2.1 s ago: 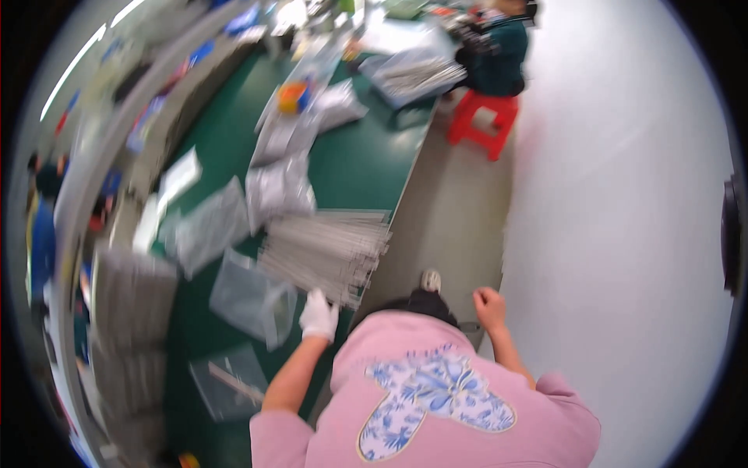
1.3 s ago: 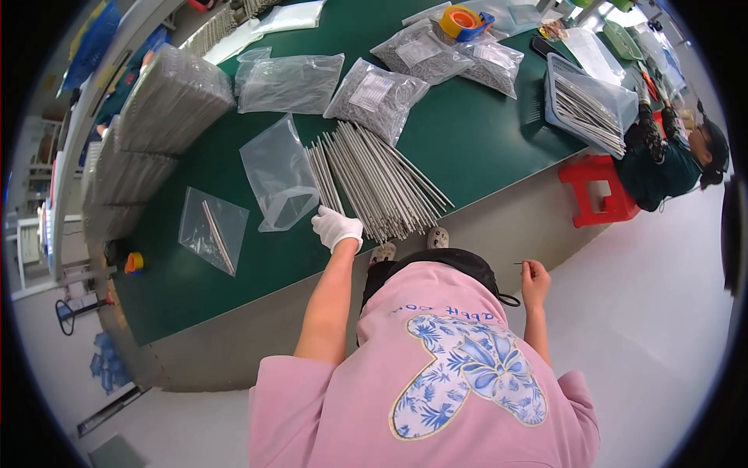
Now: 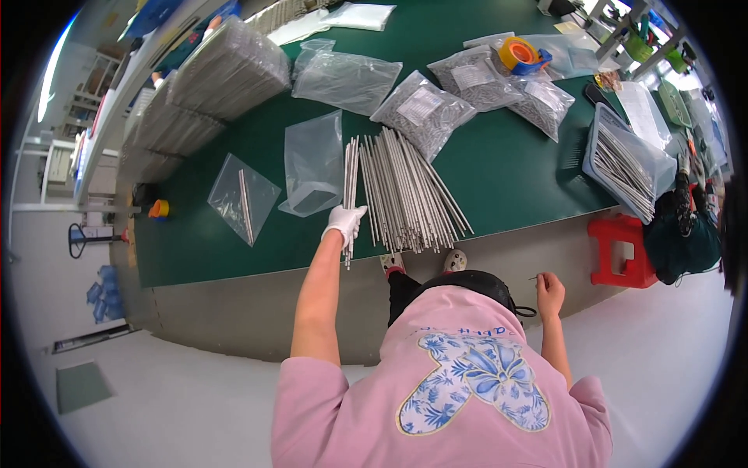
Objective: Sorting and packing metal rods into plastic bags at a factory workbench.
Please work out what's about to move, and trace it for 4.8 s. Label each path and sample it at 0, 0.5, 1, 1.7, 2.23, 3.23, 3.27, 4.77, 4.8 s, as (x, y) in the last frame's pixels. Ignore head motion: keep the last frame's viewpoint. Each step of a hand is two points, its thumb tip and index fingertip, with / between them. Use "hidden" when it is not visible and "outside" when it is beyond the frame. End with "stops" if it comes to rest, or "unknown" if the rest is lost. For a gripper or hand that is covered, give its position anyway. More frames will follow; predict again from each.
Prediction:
clear plastic bag: (313, 164) (313, 164) (318, 161) (303, 193) (293, 213) (289, 207) stops
bundle of metal rods: (351, 199) (318, 267) (300, 257) (298, 249) (298, 224) (283, 213) (283, 213) hidden hidden
left hand: (366, 207)/(357, 216) (334, 281)/(327, 287) (309, 261)/(305, 266) (305, 254)/(298, 259) (305, 231)/(306, 228) (311, 278)/(298, 266) (327, 273)/(312, 259) (317, 221)/(308, 220) (317, 220)/(310, 220)
right hand: (541, 276)/(541, 278) (365, 182)/(368, 171) (332, 176)/(337, 174) (304, 216)/(310, 212) (308, 251)/(314, 248) (438, 242)/(438, 238) (454, 244)/(455, 241) (539, 260)/(537, 257) (539, 261)/(537, 258)

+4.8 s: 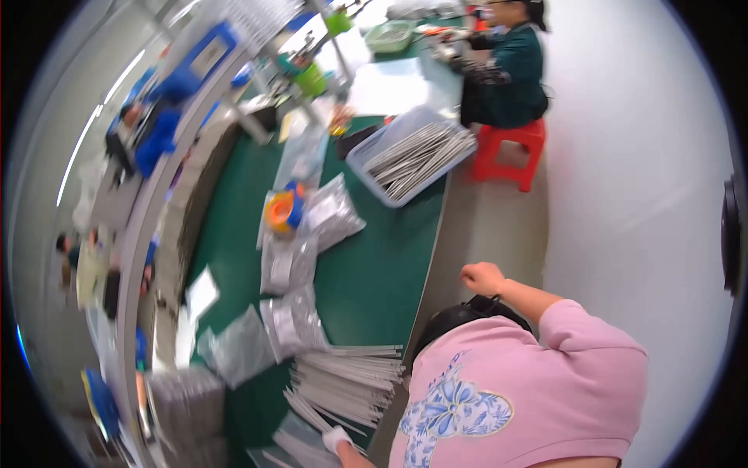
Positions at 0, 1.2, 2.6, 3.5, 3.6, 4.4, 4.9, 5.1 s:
bundle of metal rods: (319, 424) outside hidden hidden hidden hidden hidden hidden
bundle of metal rods: hidden hidden (330, 399) (318, 391) (318, 394) outside (342, 464) (302, 441)
left hand: (335, 428)/(332, 431) outside (363, 388)/(329, 414) (351, 404)/(328, 411) (343, 410)/(330, 413) outside outside/(362, 466) (315, 448)/(307, 446)
right hand: (465, 279)/(462, 277) (343, 399)/(341, 398) (438, 304)/(437, 302) (459, 271)/(457, 270) (466, 270)/(465, 269) (421, 311)/(421, 308) (410, 338)/(410, 335) (441, 344)/(441, 340)

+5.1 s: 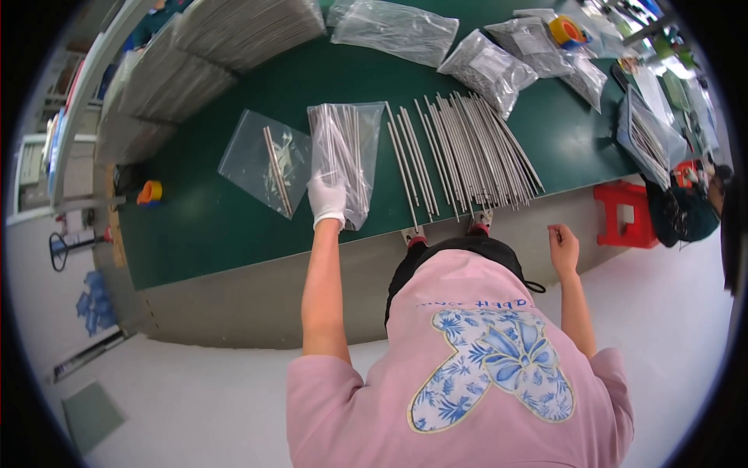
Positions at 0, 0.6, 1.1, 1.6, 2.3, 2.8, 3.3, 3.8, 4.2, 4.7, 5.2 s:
bundle of metal rods: hidden (396, 164) (406, 152) (404, 145) (374, 142) (379, 147) (404, 232) (335, 250) (336, 147) hidden hidden
left hand: (340, 177)/(328, 169) (414, 207)/(390, 190) (465, 171)/(402, 155) (407, 179)/(391, 170) (385, 166)/(369, 168) (387, 157)/(387, 162) (423, 236)/(414, 238) (355, 266)/(347, 268) (342, 167)/(324, 159) (343, 168)/(327, 161) (330, 161)/(320, 156)
right hand: (552, 231)/(551, 229) (556, 241)/(554, 239) (569, 282)/(568, 282) (579, 271)/(577, 271) (552, 261)/(551, 259) (553, 251)/(550, 251) (552, 241)/(551, 241) (540, 233)/(539, 234) (524, 274)/(524, 275) (500, 282)/(500, 282) (491, 256)/(490, 253)

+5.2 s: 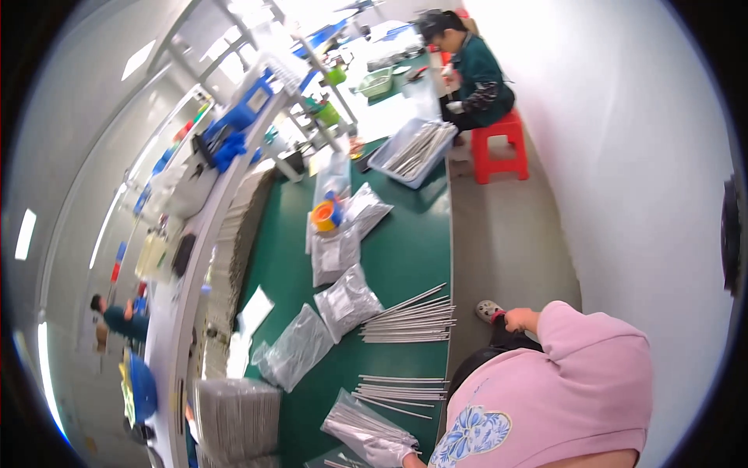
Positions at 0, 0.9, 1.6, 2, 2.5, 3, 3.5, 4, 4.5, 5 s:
bundle of metal rods: (400, 392) (400, 392) (398, 396) (400, 378) (399, 345) (393, 348) (392, 352) (386, 363) (379, 391) (393, 372)
left hand: (373, 438)/(367, 442) (393, 452)/(385, 457) (414, 384)/(386, 404) (407, 371)/(386, 388) (422, 301)/(389, 334) (417, 335)/(396, 377) (424, 341)/(396, 374) (413, 369)/(398, 379) (397, 392)/(396, 391) (404, 362)/(407, 374)
right hand: (508, 329)/(507, 327) (508, 308)/(509, 306) (552, 299)/(555, 298) (544, 268)/(546, 269) (553, 257)/(555, 259) (550, 248)/(551, 248) (528, 243)/(530, 244) (558, 274)/(560, 275) (535, 252)/(536, 254) (551, 255)/(552, 257)

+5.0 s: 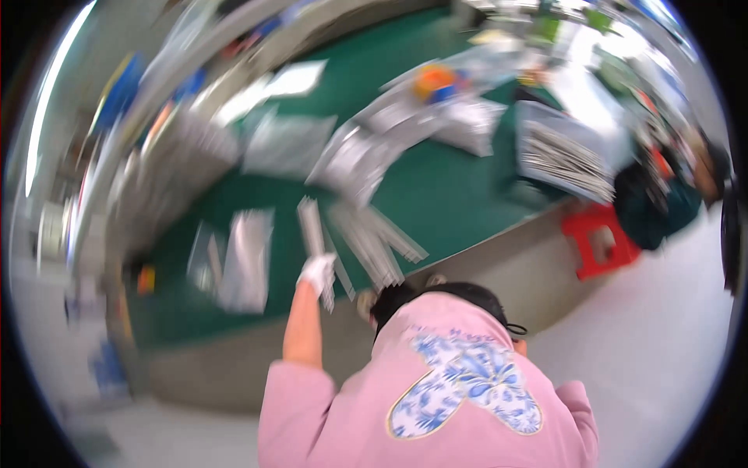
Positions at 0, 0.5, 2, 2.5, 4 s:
clear plastic bag: (245, 261) (245, 261) (256, 246) (252, 249) (252, 260)
bundle of metal rods: (316, 252) (287, 367) hidden hidden hidden
left hand: (334, 254)/(323, 264) (305, 366)/(302, 372) (262, 261)/(254, 256) (262, 290)/(249, 291) (261, 307)/(260, 310)
right hand: (506, 341)/(506, 342) (512, 293)/(510, 295) (268, 309)/(276, 286) (268, 296)/(290, 283) (281, 300)/(291, 301)

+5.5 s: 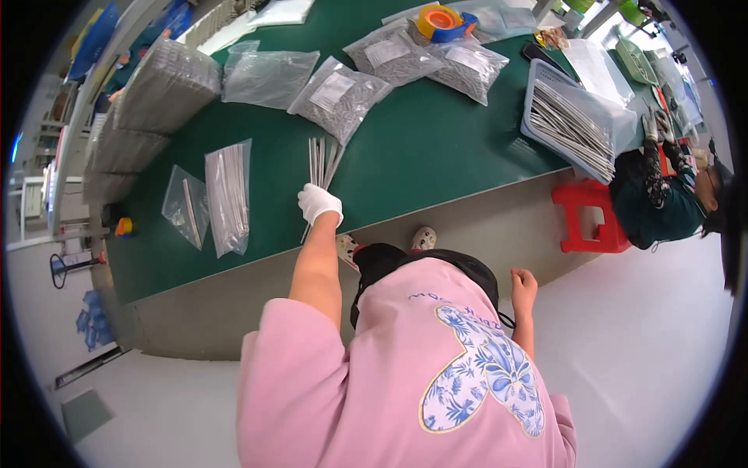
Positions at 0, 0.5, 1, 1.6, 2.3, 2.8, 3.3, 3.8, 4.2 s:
bundle of metal rods: (319, 181) (305, 214) (251, 304) (241, 263) hidden hidden hidden hidden hidden
left hand: (326, 200)/(309, 192) (322, 204)/(315, 212) (264, 290)/(264, 303) (260, 261)/(257, 265) (250, 221)/(230, 204) (252, 222)/(242, 213) (259, 225)/(250, 208) (245, 221)/(236, 209) (226, 255)/(213, 258)
right hand: (514, 272)/(513, 273) (505, 255)/(505, 256) (327, 220)/(329, 217) (251, 258)/(268, 251) (252, 234)/(261, 235) (263, 231)/(273, 230) (262, 241)/(271, 238) (254, 243)/(259, 240) (243, 251)/(258, 243)

